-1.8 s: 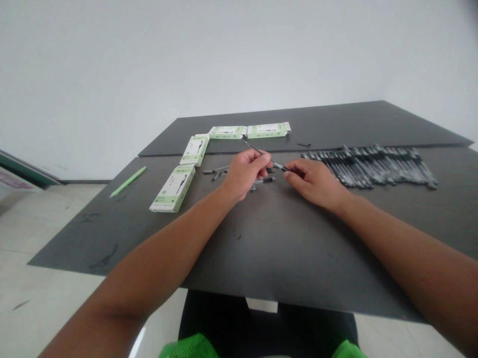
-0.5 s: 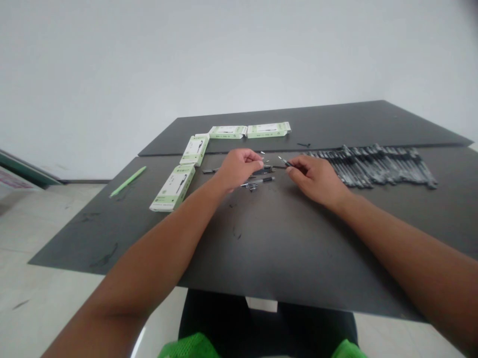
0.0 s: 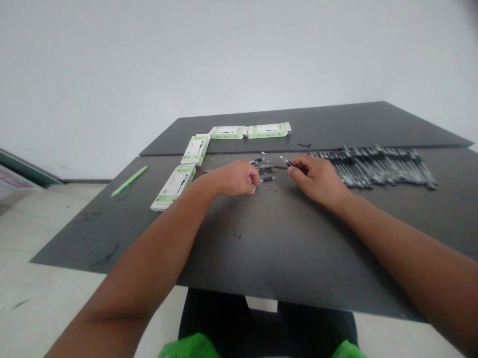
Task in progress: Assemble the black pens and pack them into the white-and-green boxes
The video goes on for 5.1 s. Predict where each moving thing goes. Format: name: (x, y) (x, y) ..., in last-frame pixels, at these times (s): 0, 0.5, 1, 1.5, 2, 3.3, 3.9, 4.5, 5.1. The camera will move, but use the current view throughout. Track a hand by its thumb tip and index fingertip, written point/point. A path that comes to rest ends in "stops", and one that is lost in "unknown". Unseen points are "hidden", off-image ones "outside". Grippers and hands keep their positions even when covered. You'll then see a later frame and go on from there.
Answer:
black pen with clear barrel: (292, 166) (291, 166) (290, 167) (289, 168) (288, 171) stops
silver pen tip cone: (253, 189) (253, 188) (259, 175) (265, 162) (273, 164) (276, 168) stops
left hand: (250, 193)/(257, 190) (249, 193)/(256, 193) (247, 191)/(252, 193) (262, 166)/(263, 166) (272, 163)/(271, 164) (278, 164)/(272, 172) (277, 167)/(274, 172) (277, 168)/(275, 171) (277, 171)/(276, 170)
right hand: (290, 169)/(288, 173) (287, 170)/(287, 174) (286, 171)/(286, 175) (286, 172)/(285, 175) (286, 175)/(284, 178) (283, 177)/(281, 176) (283, 179)/(287, 176) (283, 174)/(285, 179) (282, 179)/(287, 177)

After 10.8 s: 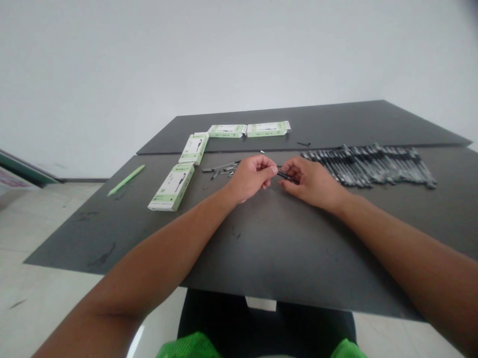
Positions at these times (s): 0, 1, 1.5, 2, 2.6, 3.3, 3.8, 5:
right hand: (282, 184)/(283, 176) (283, 183)/(287, 174) (283, 174)/(287, 184) (281, 179)/(287, 177) (282, 177)/(286, 178) (284, 172)/(287, 180) (284, 174)/(287, 179) (283, 171)/(290, 184)

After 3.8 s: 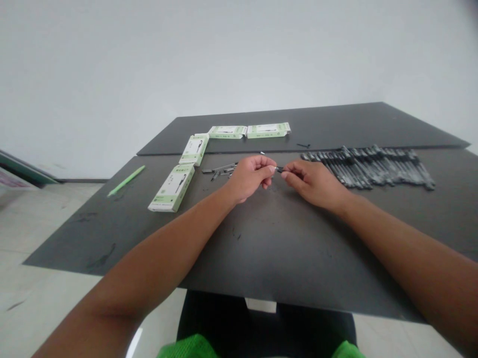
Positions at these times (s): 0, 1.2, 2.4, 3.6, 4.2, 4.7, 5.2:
black pen with clear barrel: (283, 171) (283, 171) (292, 162) (293, 162) (289, 167) (285, 171) (284, 171)
silver pen tip cone: (276, 168) (276, 168) (283, 154) (285, 155) (280, 161) (276, 167) hidden
clear pen cap with black clip: hidden hidden hidden (251, 178) (253, 173) (268, 166) (275, 168)
left hand: (276, 170)/(275, 168) (280, 168)/(277, 166) (267, 168)/(269, 170) (250, 184)/(256, 182) (251, 175)/(255, 173) (266, 160)/(263, 157) (274, 165)/(271, 165)
right hand: (283, 175)/(286, 180) (283, 172)/(290, 184) (290, 162)/(295, 171) (293, 163)/(296, 172) (287, 168)/(292, 177) (284, 173)/(288, 181) (284, 175)/(286, 181)

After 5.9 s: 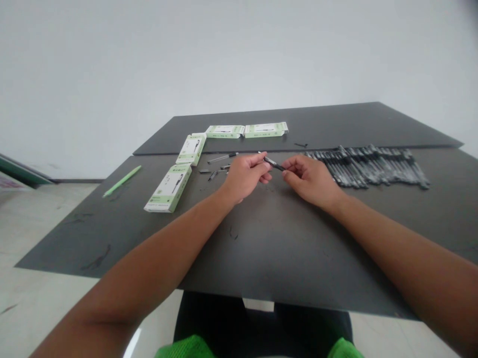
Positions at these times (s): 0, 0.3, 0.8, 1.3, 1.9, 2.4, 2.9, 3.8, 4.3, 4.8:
black pen with clear barrel: (283, 168) (285, 167) (288, 165) (287, 165) (287, 166) (303, 150) (341, 157) hidden hidden hidden
clear pen cap with black clip: (270, 162) (274, 159) (277, 156) (276, 156) (278, 158) (296, 140) (336, 150) hidden hidden hidden
left hand: (271, 165)/(271, 154) (271, 179)/(269, 147) (276, 188)/(272, 146) (275, 187)/(273, 147) (277, 188)/(271, 149) (267, 176)/(264, 148) (262, 175)/(271, 160) (252, 164)/(257, 156) (237, 151)/(240, 157) (250, 168)/(254, 166)
right hand: (283, 173)/(283, 171) (284, 171)/(286, 164) (286, 169)/(289, 162) (286, 169)/(289, 161) (286, 171)/(288, 162) (302, 155)/(301, 150) (339, 159)/(339, 164) (297, 167)/(301, 170) (291, 173)/(295, 176) (288, 173)/(292, 177)

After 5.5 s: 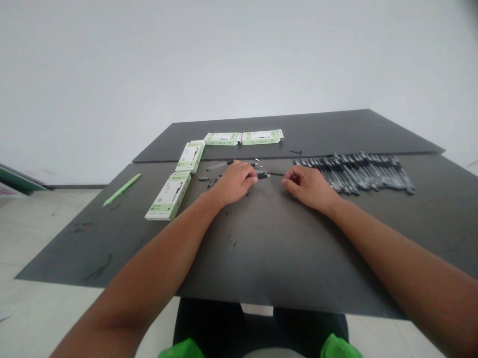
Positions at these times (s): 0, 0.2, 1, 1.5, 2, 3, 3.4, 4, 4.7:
clear pen barrel with black grip: (255, 177) (266, 176) (280, 174) (291, 175) (290, 176) (285, 198) stops
black ink refill: hidden hidden hidden hidden (254, 179) (253, 162) (253, 162) (254, 162) (263, 169)
left hand: (257, 179)/(255, 182) (264, 180)/(263, 182) (252, 172)/(253, 176) (252, 180)/(251, 182) (250, 180)/(252, 180) (259, 157)/(255, 166) (260, 158)/(255, 168) (260, 159)/(255, 168) (272, 172)/(265, 178)
right hand: (283, 182)/(285, 185) (280, 180)/(278, 181) (284, 167)/(290, 170) (289, 161)/(298, 167) (286, 163)/(295, 169) (268, 189)/(272, 192) (269, 188)/(271, 191) stops

